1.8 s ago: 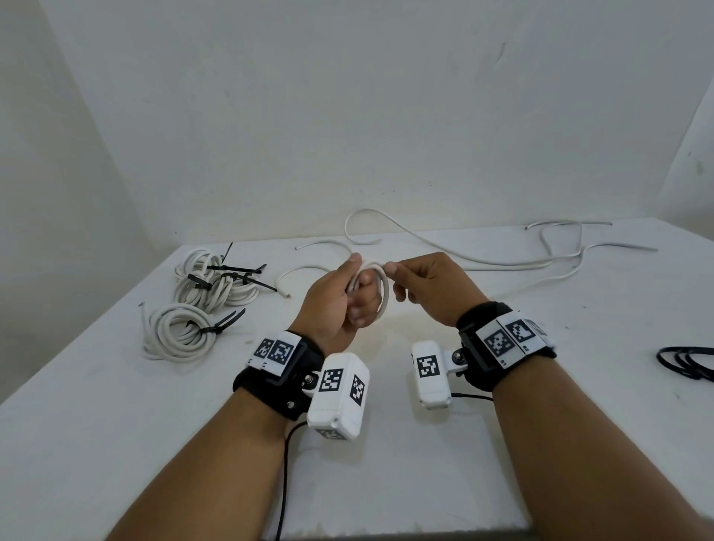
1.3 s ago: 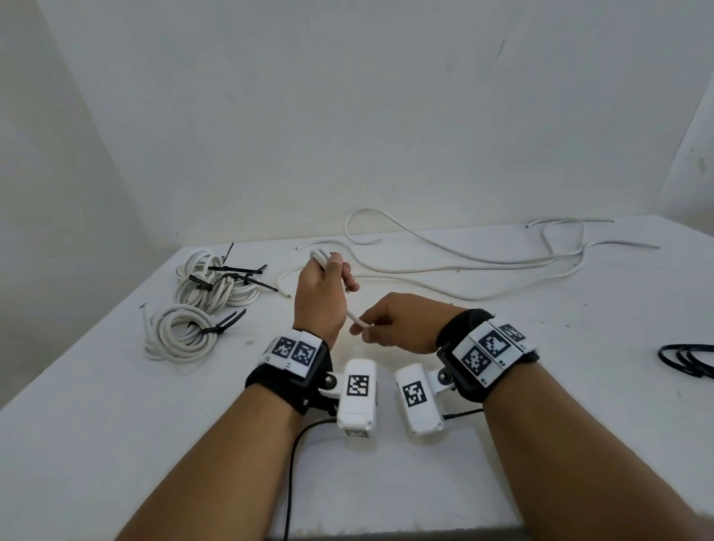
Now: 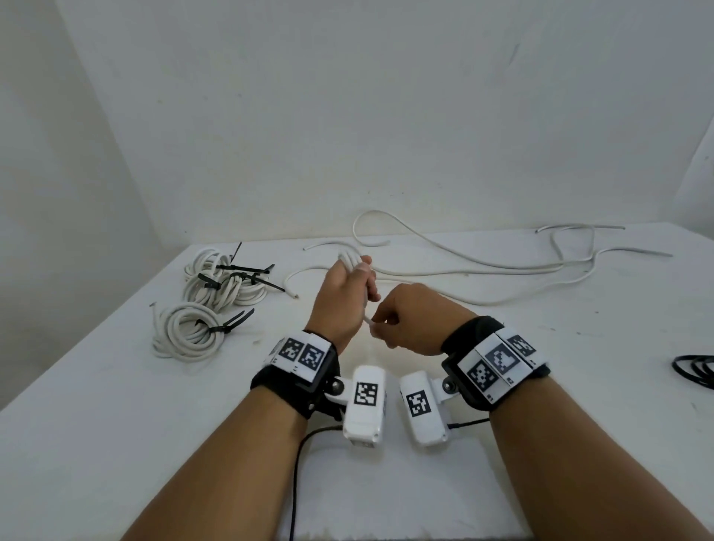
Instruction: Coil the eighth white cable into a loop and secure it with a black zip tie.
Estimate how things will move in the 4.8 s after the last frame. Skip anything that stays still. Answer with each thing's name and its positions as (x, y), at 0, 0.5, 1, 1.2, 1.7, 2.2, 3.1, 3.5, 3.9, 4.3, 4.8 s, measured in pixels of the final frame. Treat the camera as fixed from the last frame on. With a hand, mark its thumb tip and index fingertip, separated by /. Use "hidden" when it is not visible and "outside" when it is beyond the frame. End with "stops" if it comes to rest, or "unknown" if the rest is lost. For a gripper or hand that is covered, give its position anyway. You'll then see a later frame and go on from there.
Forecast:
white cable: (356, 273) (367, 292) (379, 314) (369, 317) (383, 335) (393, 301) (520, 325) (514, 328) (511, 322) (441, 337) (391, 338)
black zip tie: hidden hidden hidden hidden hidden hidden hidden hidden hidden (499, 295) (400, 279)
left hand: (360, 269)/(371, 283) (384, 273)/(390, 319) (351, 237)/(371, 299) (341, 237)/(362, 277) (354, 237)/(390, 288) (379, 259)/(397, 273) (520, 286)/(510, 297) (515, 288)/(508, 302) (513, 282)/(505, 295) (467, 296)/(473, 304) (408, 296)/(414, 318)
right hand: (372, 322)/(384, 339) (390, 308)/(404, 313) (374, 298)/(362, 277) (369, 298)/(362, 281) (371, 298)/(365, 300) (392, 267)/(393, 269) (647, 352)/(694, 352) (685, 361)/(713, 357) (621, 317)/(616, 309) (476, 278)/(471, 280) (399, 282)/(395, 283)

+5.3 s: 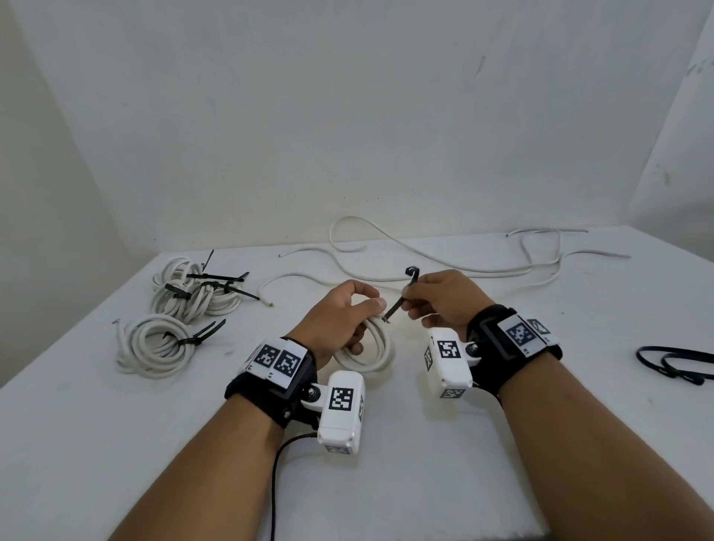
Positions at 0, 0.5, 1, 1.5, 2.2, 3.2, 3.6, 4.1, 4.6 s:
white cable: (369, 346) (368, 340) (353, 328) (370, 341) (361, 336) (365, 349) (373, 351) (372, 352) (376, 356)
black zip tie: (402, 296) (362, 324) (346, 299) (376, 302) (368, 310) (376, 322) (377, 330) (379, 305) (388, 307)
left hand: (382, 301)/(379, 298) (375, 295)/(373, 304) (347, 286)/(346, 294) (375, 295)/(378, 300) (358, 295)/(351, 305) (380, 305)/(377, 317) (393, 304)/(391, 316) (379, 296)/(381, 320) (386, 308)/(396, 323)
right hand: (403, 292)/(403, 298) (383, 316)/(372, 316) (352, 322)/(350, 313) (374, 290)/(371, 292) (369, 288)/(372, 294) (379, 298)/(388, 304) (382, 293)/(376, 301) (387, 271)/(387, 288) (384, 283)/(383, 300)

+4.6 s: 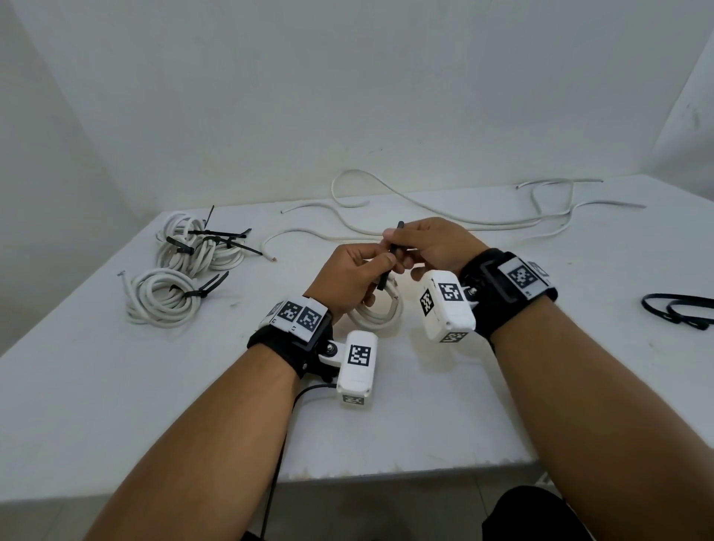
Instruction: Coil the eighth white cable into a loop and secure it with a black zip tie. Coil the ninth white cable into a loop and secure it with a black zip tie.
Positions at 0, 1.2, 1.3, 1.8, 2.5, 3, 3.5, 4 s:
white cable: (378, 305) (177, 283) (179, 283) (184, 303) hidden hidden (168, 293) (168, 293)
black zip tie: (390, 257) (188, 275) (191, 279) (205, 288) hidden hidden hidden (209, 291)
white cable: (508, 242) (508, 242) (508, 242) (508, 242) (508, 242) (468, 259) (453, 224) (462, 224)
left hand: (388, 257)/(398, 272) (186, 292)/(172, 272) (193, 301)/(183, 279) (192, 298)/(196, 290) (321, 220)/(336, 216) (326, 236)/(333, 236) (330, 185)/(330, 192) (328, 225)/(334, 230)
right hand: (386, 232)/(385, 250) (341, 282)/(362, 300) (340, 283)/(361, 300) (371, 308)/(388, 279) (390, 335)/(400, 270) (392, 334)/(399, 271) (391, 301)/(398, 269) (350, 216)/(348, 220)

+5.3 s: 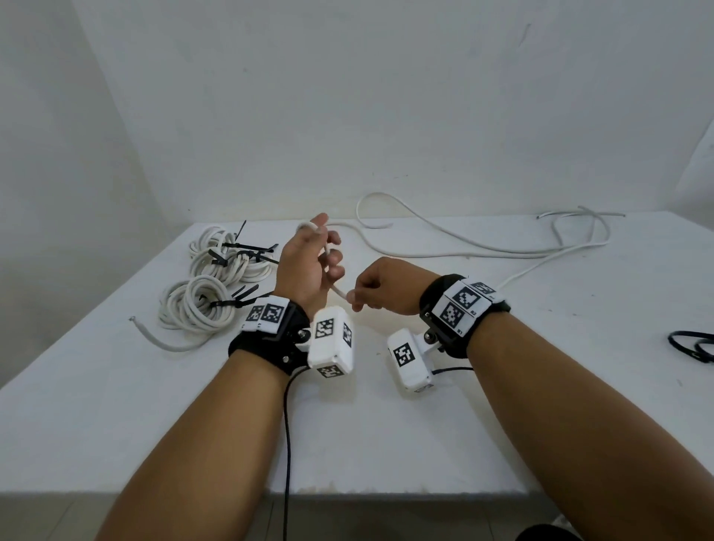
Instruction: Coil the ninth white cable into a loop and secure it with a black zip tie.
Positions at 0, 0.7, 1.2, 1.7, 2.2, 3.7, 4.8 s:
white cable: (502, 283) (524, 280) (509, 269) (376, 265) (392, 294) (395, 288) (376, 281)
left hand: (322, 233)/(329, 222) (371, 276)/(371, 294) (390, 252)/(386, 284) (373, 243)/(388, 235) (388, 290)/(398, 311) (387, 285)/(397, 311) (376, 270)/(379, 285)
right hand: (349, 294)/(359, 311) (378, 287)/(380, 292) (395, 254)/(391, 255) (375, 282)/(396, 306) (386, 308)/(399, 305) (386, 300)/(402, 292) (379, 309)/(378, 313)

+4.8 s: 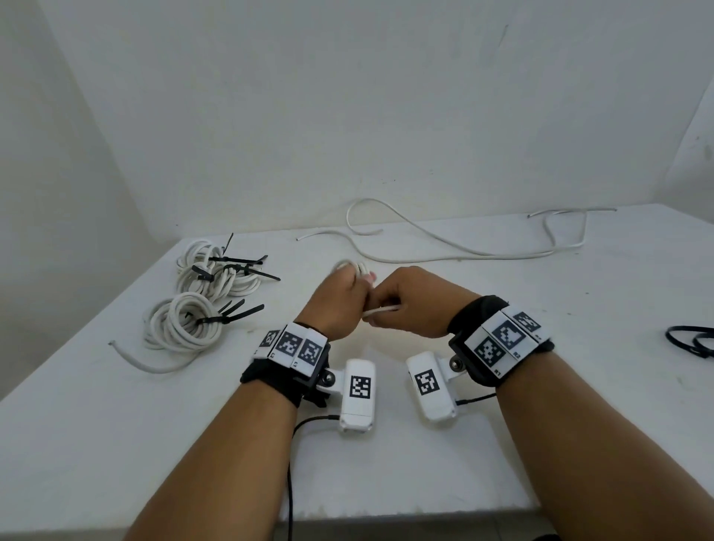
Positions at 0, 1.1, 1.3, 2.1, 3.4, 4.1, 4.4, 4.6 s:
white cable: (363, 290) (351, 266) (352, 266) (362, 272) (508, 293) (503, 295) (461, 279) (426, 288)
black zip tie: hidden hidden hidden hidden hidden (652, 291) (535, 272) (474, 264)
left hand: (363, 278)/(366, 294) (330, 237)/(355, 267) (328, 234)/(351, 266) (339, 244)/(342, 259) (499, 261)/(492, 275) (498, 258)/(482, 273) (453, 243)/(434, 260) (419, 255)/(404, 266)
right hand: (367, 319)/(367, 322) (366, 264)/(356, 257) (366, 263)/(355, 252) (369, 252)/(359, 250) (646, 294)/(680, 307) (652, 306)/(663, 318) (549, 272)/(553, 278) (481, 260)/(484, 255)

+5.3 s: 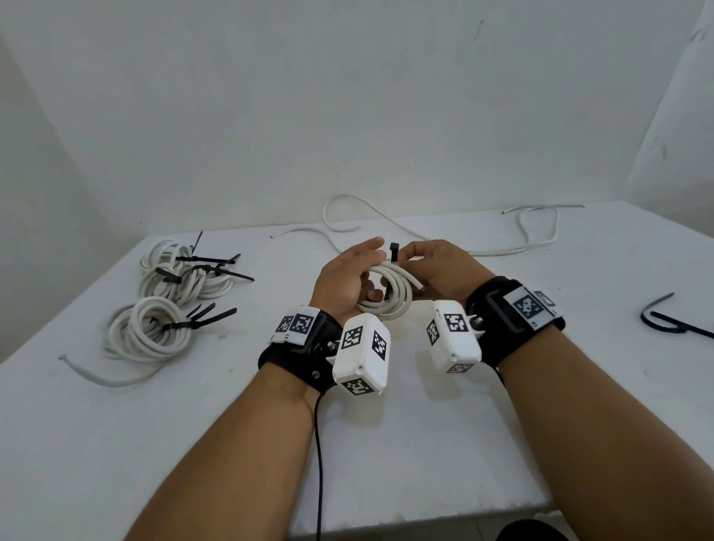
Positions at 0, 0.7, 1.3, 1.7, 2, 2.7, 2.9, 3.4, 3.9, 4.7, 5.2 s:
white cable: (388, 290) (383, 286) (380, 292) (382, 297) (381, 292) (397, 307) (399, 311) (400, 300) (394, 281) (403, 286) (403, 290)
black zip tie: (394, 255) (380, 256) (386, 265) (391, 272) (395, 270) (399, 276) (402, 279) (396, 268) (408, 242) (418, 242) (417, 242)
left hand: (382, 258)/(386, 250) (372, 249)/(370, 262) (373, 252)/(372, 258) (379, 255)/(382, 260) (383, 251)/(384, 252) (400, 265)/(407, 273) (402, 268)/(408, 275) (388, 251)/(402, 269) (364, 253)/(386, 243) (384, 274)/(414, 252) (396, 253)/(399, 262)
right hand: (391, 266)/(397, 267) (407, 278)/(384, 258) (389, 252)/(392, 268) (393, 262)/(389, 279) (393, 255)/(398, 273) (394, 243)/(398, 267) (397, 246)/(408, 269) (399, 229)/(394, 253) (393, 230)/(391, 243) (413, 217)/(407, 240) (415, 216)/(401, 242)

